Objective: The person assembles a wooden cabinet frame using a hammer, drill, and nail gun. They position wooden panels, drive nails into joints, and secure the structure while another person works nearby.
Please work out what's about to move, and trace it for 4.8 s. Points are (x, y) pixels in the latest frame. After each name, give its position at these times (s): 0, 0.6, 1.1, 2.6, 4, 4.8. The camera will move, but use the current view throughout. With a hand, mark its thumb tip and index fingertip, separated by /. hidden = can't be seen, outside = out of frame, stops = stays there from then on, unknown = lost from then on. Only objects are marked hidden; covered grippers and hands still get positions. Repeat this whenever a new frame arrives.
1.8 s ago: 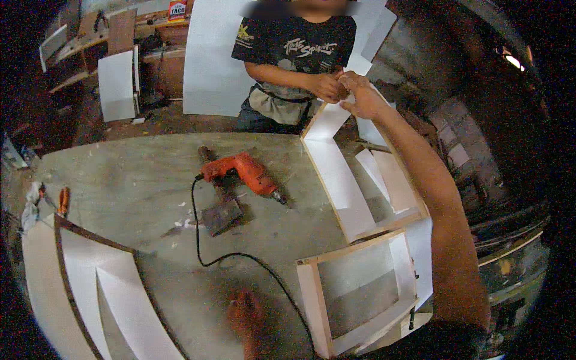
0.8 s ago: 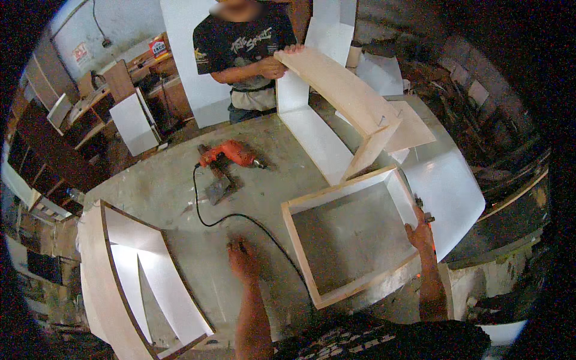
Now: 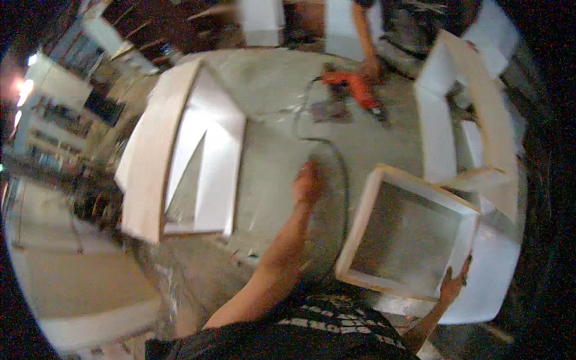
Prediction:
wooden box frame with white inner faces: (466, 121) (466, 121) (462, 121) (409, 233) (311, 257) (325, 252)
left hand: (316, 175)/(313, 163) (302, 183)/(299, 169) (308, 183)/(305, 177) (250, 226)/(287, 216) (109, 193)/(159, 155) (161, 261)/(138, 254)
right hand: (452, 268)/(469, 258) (481, 155)/(495, 136) (477, 105)/(482, 90) (494, 318)/(513, 298) (337, 330)/(354, 325) (346, 313)/(363, 308)

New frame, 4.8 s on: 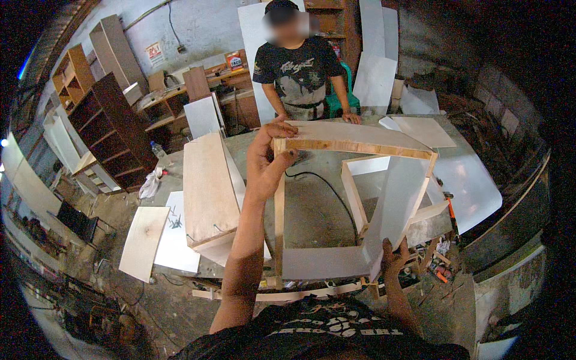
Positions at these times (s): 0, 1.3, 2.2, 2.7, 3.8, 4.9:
wooden box frame with white inner faces: (347, 200) (354, 195) (338, 200) (330, 217) (340, 205) (328, 235)
left hand: (291, 152)/(291, 135) (305, 157)/(301, 140) (265, 154)/(260, 146) (262, 170)/(259, 170) (343, 142)/(347, 137) (316, 180)/(320, 166)
right hand: (387, 240)/(395, 232) (391, 240)/(398, 233) (391, 237)/(401, 218) (386, 238)/(393, 214) (383, 260)/(387, 228) (372, 230)/(373, 216)

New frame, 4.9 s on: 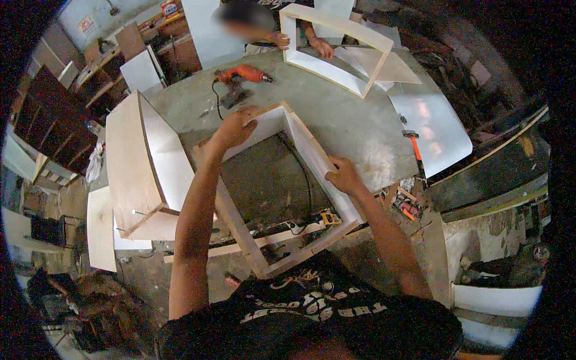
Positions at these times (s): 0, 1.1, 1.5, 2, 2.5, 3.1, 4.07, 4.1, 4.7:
wooden box frame with white inner faces: (275, 184) (296, 141) (303, 139) (304, 138) (324, 115) (336, 100) (307, 137) (304, 141) (345, 145)
left hand: (254, 124)/(257, 107) (241, 141)/(243, 129) (299, 118)/(290, 100) (340, 104)/(330, 92) (344, 105)/(333, 98) (340, 108)/(331, 101) (257, 207)/(221, 209) (258, 210)/(222, 214) (286, 124)/(274, 104)
right hand: (326, 175)/(326, 158) (332, 152)/(343, 132) (344, 130)/(342, 125) (330, 99)/(321, 100) (329, 104)/(324, 105) (332, 103)/(324, 106) (345, 98)/(342, 91) (342, 100)/(342, 91) (416, 166)/(423, 164)

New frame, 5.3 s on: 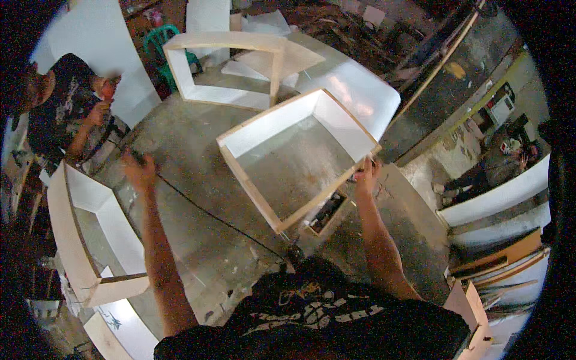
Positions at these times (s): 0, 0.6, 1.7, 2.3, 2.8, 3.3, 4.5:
wooden box frame with white inner faces: (299, 155) (305, 157) (276, 156) stops
orange corded drill: (107, 92) (107, 92) (148, 244) (376, 226) (384, 242) (354, 229) (352, 217)
left hand: (148, 154)/(128, 146) (89, 113)/(66, 134) (123, 217)/(106, 201) (331, 214)/(334, 204) (373, 217)/(380, 222) (358, 198)/(350, 187) (333, 150)/(320, 138)
right hand: (367, 158)/(374, 159) (324, 190)/(336, 181) (274, 223)/(292, 190) (417, 248)/(386, 229) (372, 268)/(359, 255) (346, 258)/(345, 244) (339, 246)/(346, 231)

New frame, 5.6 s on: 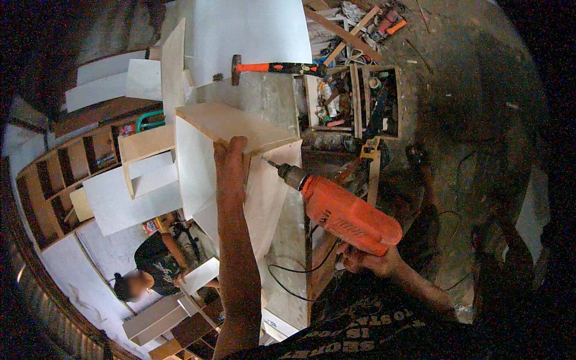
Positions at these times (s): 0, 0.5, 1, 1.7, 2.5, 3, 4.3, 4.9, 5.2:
wooden box frame with white inner faces: (234, 175) (235, 176) (229, 180) (229, 180) (229, 180) (240, 186) (232, 182) (227, 183) (228, 184)
orange corded drill: (345, 212) (357, 202) (368, 198) (447, 138) (407, 75) (412, 1) (375, 16) (371, 33) (364, 37)
left hand: (241, 138)/(234, 134) (237, 137)/(229, 131) (270, 148)/(280, 134) (270, 258)/(267, 255) (208, 153)/(199, 168) (203, 113)/(209, 121) (280, 154)/(277, 160) (271, 150)/(253, 156) (276, 151)/(257, 155)
right hand: (350, 261)/(346, 244) (365, 252)/(359, 232) (384, 245)/(373, 211) (464, 182)/(448, 172) (443, 112)/(428, 101) (440, 15)/(429, 14) (422, 22)/(404, 20) (423, 44)/(395, 39) (418, 43)/(387, 41)

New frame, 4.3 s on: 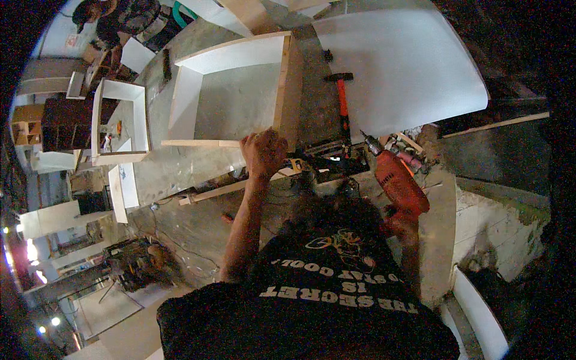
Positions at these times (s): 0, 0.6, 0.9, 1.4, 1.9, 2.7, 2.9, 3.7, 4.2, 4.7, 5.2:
orange corded drill: (398, 182) (383, 183) (378, 182) (337, 179) (312, 147) (308, 145) (308, 144) (329, 183) (346, 228) (355, 229) (338, 206)
left hand: (281, 142)/(275, 140) (283, 138)/(272, 124) (283, 140)/(273, 124) (275, 151)/(277, 129) (279, 150)/(280, 124) (285, 145)/(287, 120) (282, 143)/(287, 118) (284, 153)/(275, 114) (279, 136)/(272, 117) stops
right hand: (396, 218)/(399, 201) (379, 221)/(383, 197) (378, 220)/(379, 195) (335, 216)/(339, 195) (301, 182)/(318, 158) (307, 175)/(324, 150) (307, 175)/(326, 149) (319, 211)/(335, 195) (342, 248)/(351, 239) (351, 253)/(361, 235) (336, 235)/(345, 218)

